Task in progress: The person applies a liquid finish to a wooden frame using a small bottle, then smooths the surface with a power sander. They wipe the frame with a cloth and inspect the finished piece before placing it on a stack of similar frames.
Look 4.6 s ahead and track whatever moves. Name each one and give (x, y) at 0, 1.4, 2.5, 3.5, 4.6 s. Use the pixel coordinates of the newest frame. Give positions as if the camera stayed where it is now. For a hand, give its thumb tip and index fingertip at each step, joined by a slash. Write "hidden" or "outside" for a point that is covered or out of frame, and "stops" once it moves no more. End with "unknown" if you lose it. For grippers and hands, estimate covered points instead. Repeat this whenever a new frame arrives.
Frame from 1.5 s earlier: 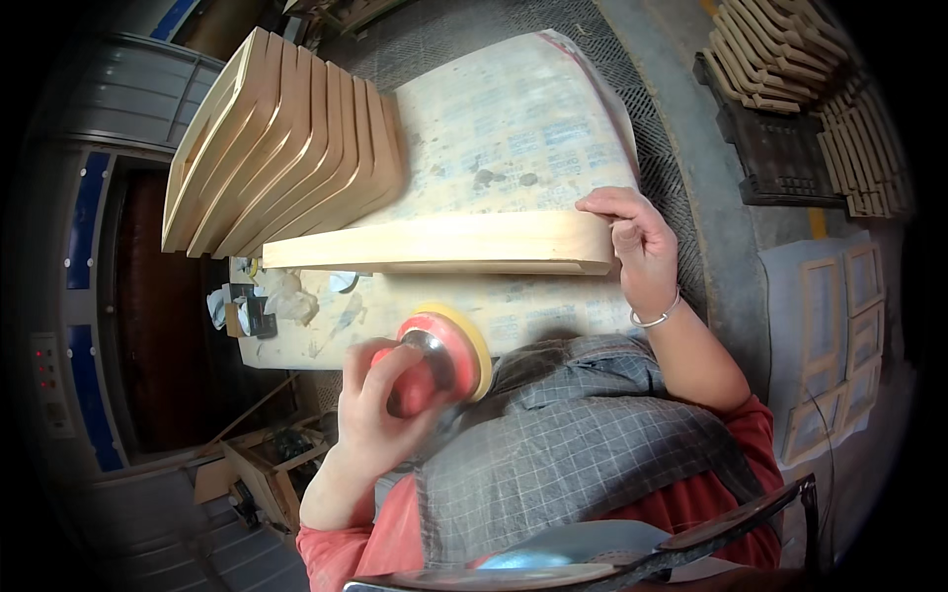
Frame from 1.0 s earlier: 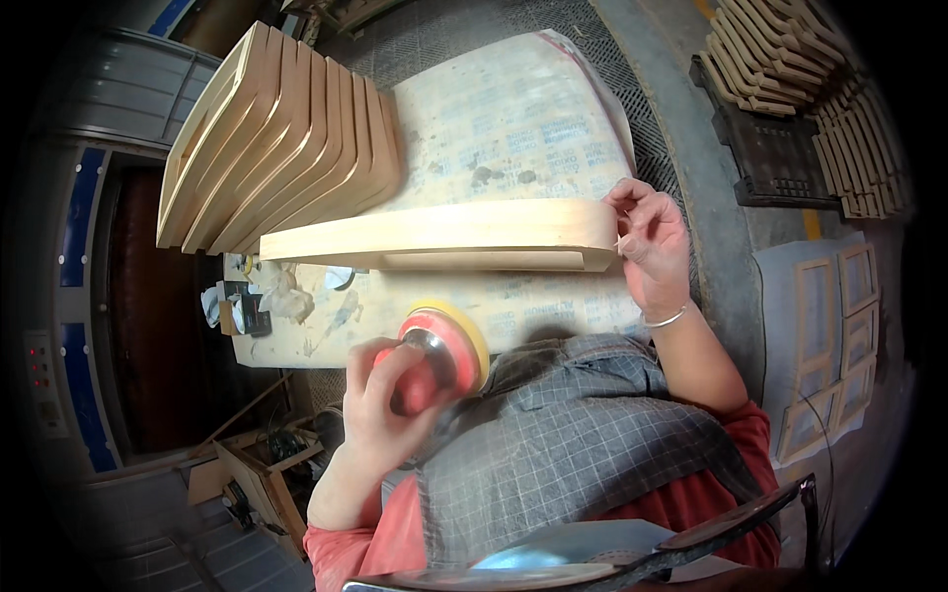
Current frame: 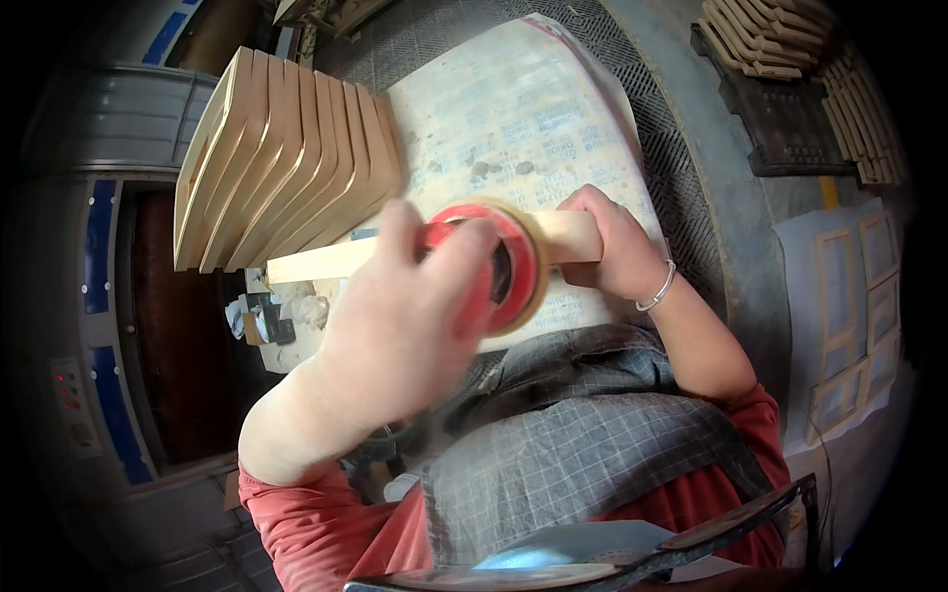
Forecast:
curved wooden frame: (560, 237) (510, 247) (453, 237) (550, 242) (541, 242)
red and yellow power sander: (486, 272) (427, 272) (321, 280) (450, 237) (445, 264)
left hand: (461, 301)/(483, 235) (399, 311)/(391, 248) (316, 304)/(303, 263) (429, 272)/(457, 214) (417, 299)/(423, 230)
right hand: (561, 271)/(564, 223) (574, 269)/(577, 223) (614, 242)/(623, 207) (574, 263)/(577, 219) (578, 266)/(579, 220)

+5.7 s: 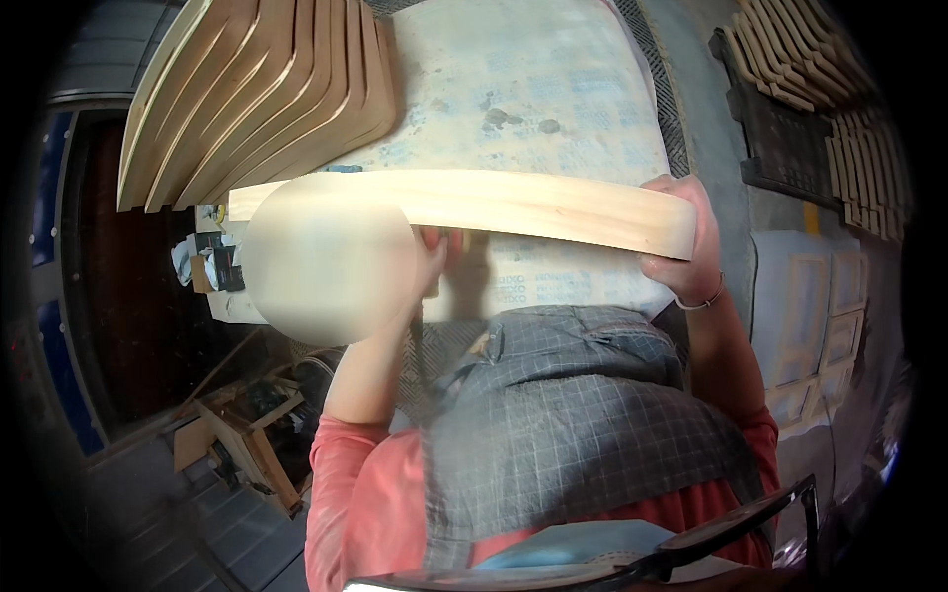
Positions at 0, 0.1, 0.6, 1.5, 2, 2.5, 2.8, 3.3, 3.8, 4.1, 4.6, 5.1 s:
curved wooden frame: (474, 201) (480, 205) (477, 208) (495, 93) (489, 68) (533, 68) (562, 76) (543, 85) (508, 97) (562, 88) (495, 74) (507, 31)
red and yellow power sander: (441, 240) (442, 244) (444, 264) (450, 307) (357, 279) (256, 229) (161, 234) (159, 234) (264, 245) (195, 204) (361, 241) (309, 238)
left hand: (452, 243)/(434, 217) (485, 225)/(472, 207) (586, 227)/(580, 203) (445, 325)/(425, 286) (358, 290)/(336, 257) (263, 271)/(224, 183) (183, 306)/(117, 151) (182, 305)/(114, 139) (281, 286)/(235, 198) (215, 269)/(142, 102) (381, 271)/(334, 214) (369, 276)/(257, 259)
right hand: (640, 257)/(657, 209) (639, 259)/(656, 210) (637, 247)/(653, 209) (675, 218)/(708, 130) (654, 138)/outside (645, 157)/outside (643, 154)/(688, 9) (629, 173)/(685, 21) (650, 182)/(696, 6) (657, 185)/(688, 4) (646, 155)/outside (643, 110)/outside

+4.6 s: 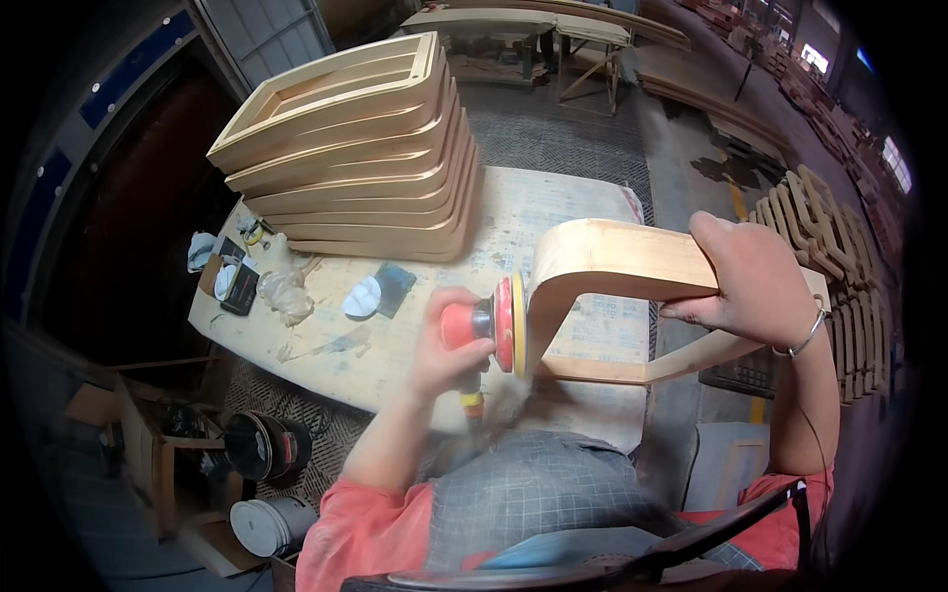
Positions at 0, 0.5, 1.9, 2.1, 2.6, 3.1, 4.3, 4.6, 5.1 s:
curved wooden frame: (630, 269) (639, 252) (640, 280) (637, 280) (640, 276) (635, 257) (652, 309) stops
red and yellow power sander: (486, 324) (510, 301) (490, 318) (486, 297) (487, 315) (491, 330) (507, 336) (502, 357) (505, 320)
left hand: (493, 348)/(471, 298) (515, 341)/(487, 293) (491, 345)/(476, 287) (487, 330)/(475, 265) (490, 348)/(472, 283) (496, 359)/(478, 307) (509, 350)/(503, 323) (506, 367)/(500, 344) (511, 342)/(505, 304)
right hand: (674, 317)/(703, 246) (676, 300)/(691, 224) (674, 331)/(711, 264) (676, 329)/(713, 267) (675, 325)/(712, 262) (678, 306)/(710, 245) (743, 326)/(769, 225) (740, 326)/(776, 229) (724, 328)/(766, 241)

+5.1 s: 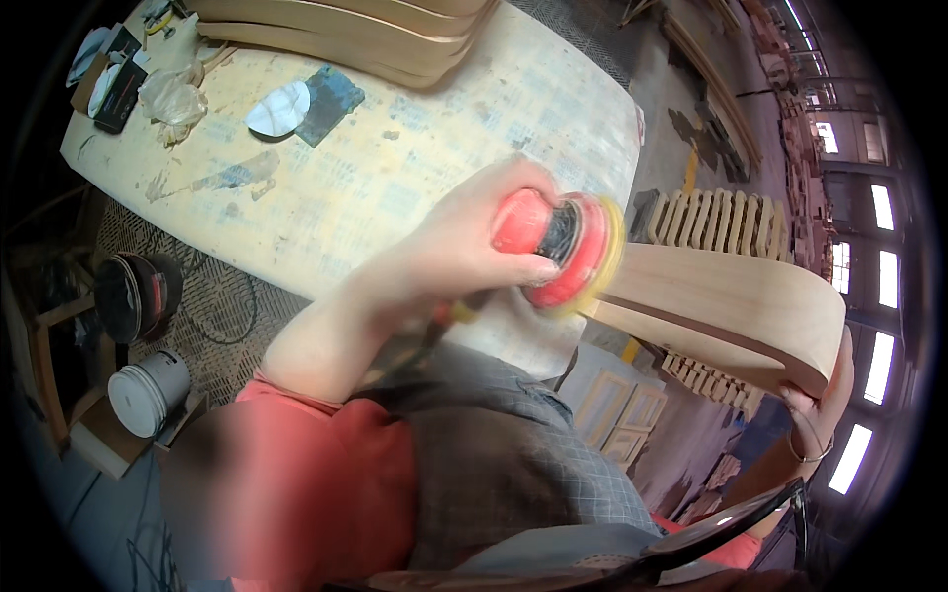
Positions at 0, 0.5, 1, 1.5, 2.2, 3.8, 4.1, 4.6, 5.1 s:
curved wooden frame: (704, 303) (688, 292) (693, 276) (632, 275) (686, 311) (665, 272) (633, 286) (580, 204) (568, 177)
red and yellow power sander: (560, 244) (466, 258) (448, 261) (243, 107) stops
blue sanding pad with white disc: (304, 108) (304, 108) (304, 108) (304, 108) (330, 109) (600, 156) (614, 173) (547, 73) (461, 142)
left hand: (544, 271)/(549, 208) (464, 263)/(459, 234) (445, 281)/(433, 215) (330, 175)/(324, 146) (302, 109)/(307, 100) (500, 184)/(537, 110) (566, 197)/(584, 131) (506, 77)/(518, 58) (461, 147)/(474, 153)
right hand: (781, 395)/(821, 329) (781, 398)/(824, 332) (785, 404)/(840, 281) (728, 377)/(768, 275) (735, 481)/(786, 447) (685, 255)/(648, 180) (628, 247)/(651, 184) (579, 251)/(618, 226) (592, 248)/(630, 222)

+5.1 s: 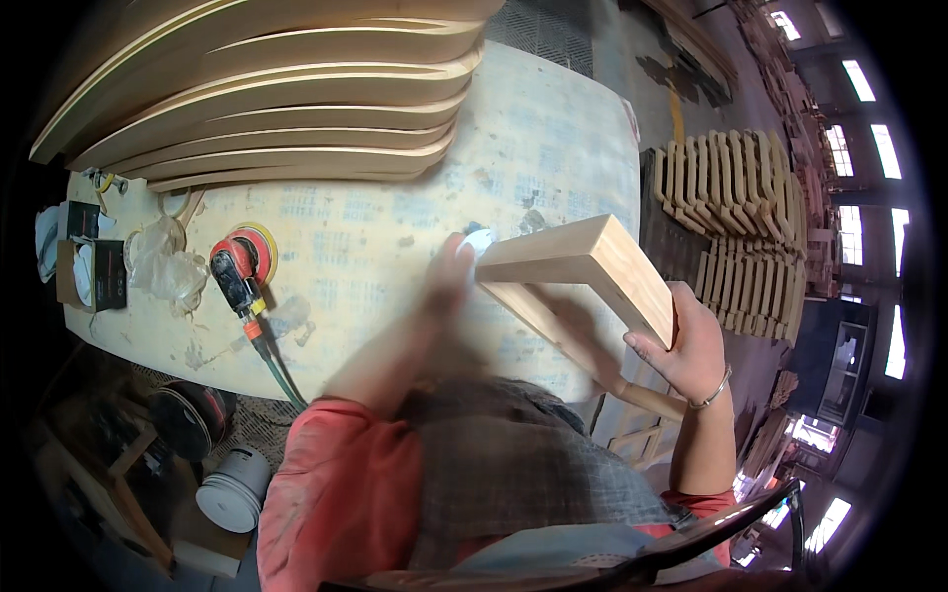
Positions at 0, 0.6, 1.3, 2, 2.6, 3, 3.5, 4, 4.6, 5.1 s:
curved wooden frame: (592, 269) (590, 265) (595, 266) (592, 274) (624, 332) (599, 305) (580, 270) (616, 300) (688, 329) (659, 322)
blue sanding pad with white disc: (477, 244) (482, 243) (485, 240) (522, 237) (643, 267) (700, 388) (659, 342) (621, 228) (722, 376) (667, 305)
left hand: (476, 244)/(489, 240) (469, 239)/(483, 246) (482, 233)/(491, 239) (499, 224)/(515, 233) (623, 280)/(630, 250) (699, 404)/(702, 392) (689, 347)/(683, 343) (632, 235)/(602, 232) (723, 347)/(722, 334) (647, 233)/(612, 234)
right hand: (628, 342)/(656, 300) (629, 339)/(663, 301) (627, 341)/(665, 309) (624, 339)/(655, 302) (664, 394)/(691, 352) (676, 416)/(705, 404) (683, 395)/(713, 384) (686, 387)/(716, 376) (702, 382)/(728, 364) (632, 317)/(661, 285)

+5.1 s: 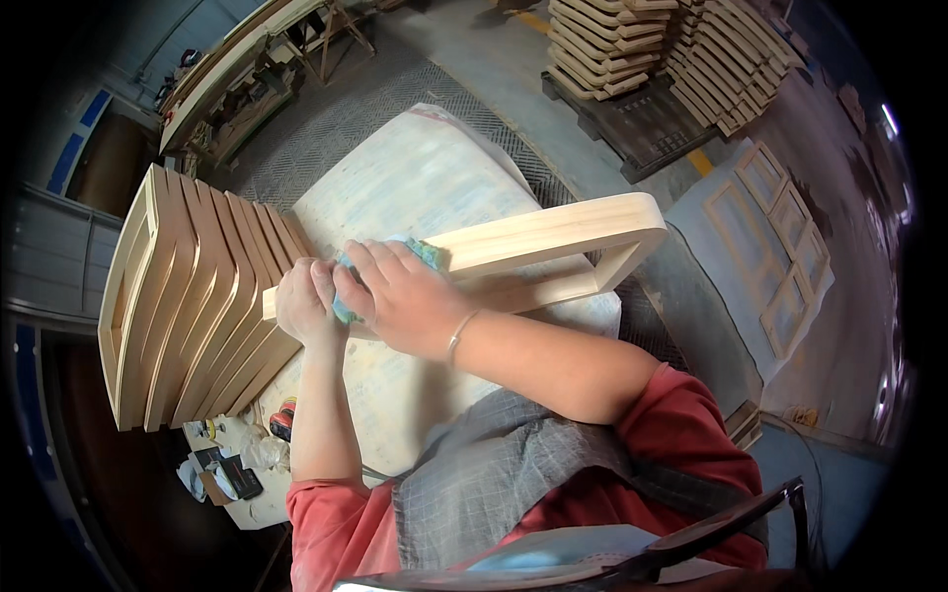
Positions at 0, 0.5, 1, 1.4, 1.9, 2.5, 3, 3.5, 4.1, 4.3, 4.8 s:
curved wooden frame: (481, 252) (455, 265) (466, 269) (499, 263) (454, 271) (495, 277) (474, 275) (494, 278) (470, 185) (353, 198) (370, 220)
blue sanding pad with white disc: (397, 263) (579, 223) (549, 235) (650, 242) (567, 228) (650, 234) (614, 211) (620, 259) (622, 84) (379, 67) (533, 53)
left hand: (319, 260)/(329, 272) (318, 268)/(326, 273) (387, 249)/(376, 277) (391, 247)/(378, 273) (392, 244)/(381, 266) (376, 265)/(368, 291) (368, 251)/(361, 280) (371, 250)/(367, 278) (283, 365)/(282, 310) (333, 346)/(267, 278) (310, 385)/(255, 334)
right hand: (369, 304)/(353, 270) (564, 229)/(572, 208) (542, 250)/(552, 229) (664, 218)/(636, 217) (507, 250)/(515, 240) (664, 229)/(645, 229) (633, 212)/(623, 218) (634, 256)/(609, 250) (646, 78)/(645, 122) (360, 72)/(440, 110) (512, 41)/(536, 87)

